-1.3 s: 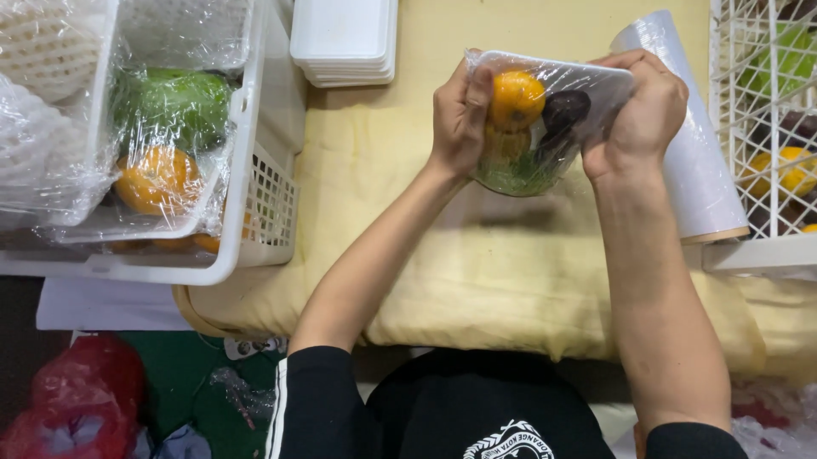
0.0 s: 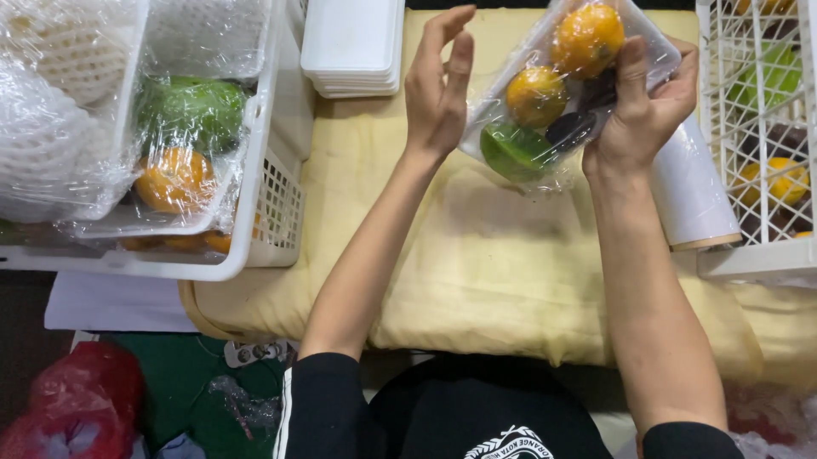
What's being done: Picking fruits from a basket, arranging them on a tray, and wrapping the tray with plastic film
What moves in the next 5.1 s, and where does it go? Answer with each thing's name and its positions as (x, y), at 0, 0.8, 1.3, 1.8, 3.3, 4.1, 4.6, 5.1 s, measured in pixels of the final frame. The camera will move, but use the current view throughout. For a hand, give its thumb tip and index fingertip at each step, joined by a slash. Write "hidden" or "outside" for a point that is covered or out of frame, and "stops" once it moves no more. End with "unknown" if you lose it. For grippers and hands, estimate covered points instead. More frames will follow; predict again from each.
plastic-wrapped white tray of mixed fruit: (568, 87) (511, 115) (513, 122) (509, 132) (505, 143) (541, 68) (507, 80) (486, 89)
left hand: (463, 41)/(472, 12) (461, 89)/(464, 86) (470, 85)/(464, 82) (463, 76)/(464, 88) (457, 100)/(479, 106) (450, 77)/(484, 66) (431, 69)/(437, 82) (416, 72)/(433, 71)
right hand: (634, 44)/(648, 58) (579, 76)/(577, 107) (567, 79)/(566, 76) (546, 94)/(547, 98) (562, 115)/(528, 99) (621, 71)/(604, 92) (587, 92)/(570, 108) (565, 98)/(548, 114)

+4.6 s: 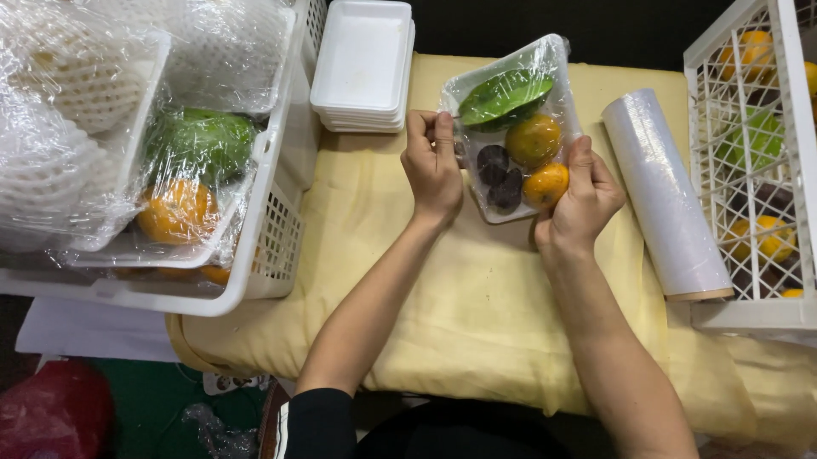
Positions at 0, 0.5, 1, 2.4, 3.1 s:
plastic-wrapped white tray of mixed fruit: (511, 130) (490, 137) (478, 146) (525, 127) (473, 70)
left hand: (439, 116)/(444, 128) (424, 118)/(441, 118) (422, 116)/(481, 95) (408, 112)/(418, 78) (452, 94)/(391, 26)
right hand: (587, 145)/(570, 159) (566, 150)/(548, 163) (538, 149)/(541, 131) (584, 143)/(580, 148) (540, 135)/(549, 59)

